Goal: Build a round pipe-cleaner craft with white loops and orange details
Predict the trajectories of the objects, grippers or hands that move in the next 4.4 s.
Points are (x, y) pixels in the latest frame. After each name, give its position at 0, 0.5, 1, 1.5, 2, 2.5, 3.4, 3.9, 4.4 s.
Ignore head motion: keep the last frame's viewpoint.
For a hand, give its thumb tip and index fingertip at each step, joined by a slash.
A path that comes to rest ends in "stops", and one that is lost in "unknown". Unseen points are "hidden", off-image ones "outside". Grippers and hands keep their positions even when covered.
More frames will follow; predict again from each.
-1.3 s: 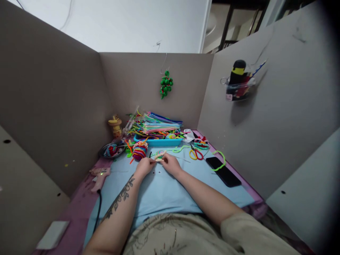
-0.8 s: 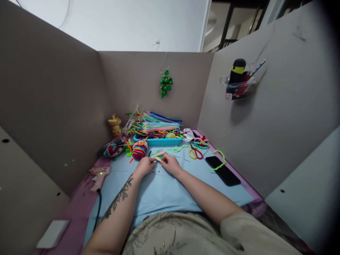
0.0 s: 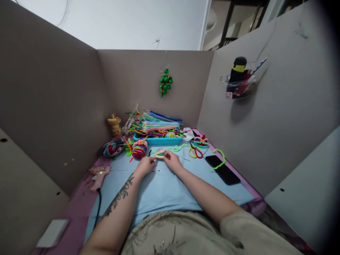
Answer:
left hand: (155, 164)/(157, 158) (154, 161)/(155, 159) (153, 161)/(156, 158) (154, 161)/(157, 158) (155, 161)/(157, 158) (153, 161)/(156, 159) (153, 161)/(157, 159) (160, 159)/(161, 158) (162, 161)/(162, 164)

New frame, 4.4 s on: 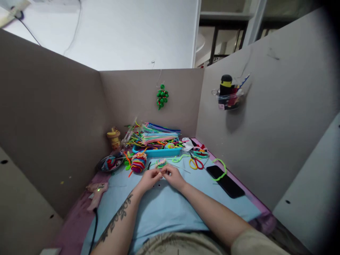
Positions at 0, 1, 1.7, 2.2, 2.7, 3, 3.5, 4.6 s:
small white pipe-cleaner loop piece: (162, 173) (157, 167) hidden hidden (158, 168) (155, 167) (161, 167) (163, 169)
long white pipe cleaner: hidden hidden hidden (150, 164) (130, 194) (127, 196) (128, 196) (133, 188)
right hand: (163, 173)/(161, 173) (144, 137)/(144, 138) (100, 159)/(97, 160) (174, 156)/(175, 156) (173, 164)/(171, 162) (177, 163)/(175, 161) (164, 168)/(161, 162) (166, 169)/(161, 169)

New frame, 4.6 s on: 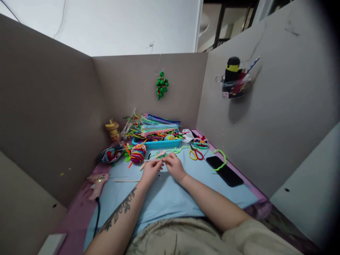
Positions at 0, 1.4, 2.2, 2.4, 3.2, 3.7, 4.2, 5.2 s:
right hand: (165, 161)/(161, 161) (163, 164)/(161, 161) (162, 164)/(162, 163) (162, 163)/(162, 163) (166, 160)/(163, 161) (167, 159)/(163, 159) (165, 160)/(165, 161) (165, 163)/(167, 165)

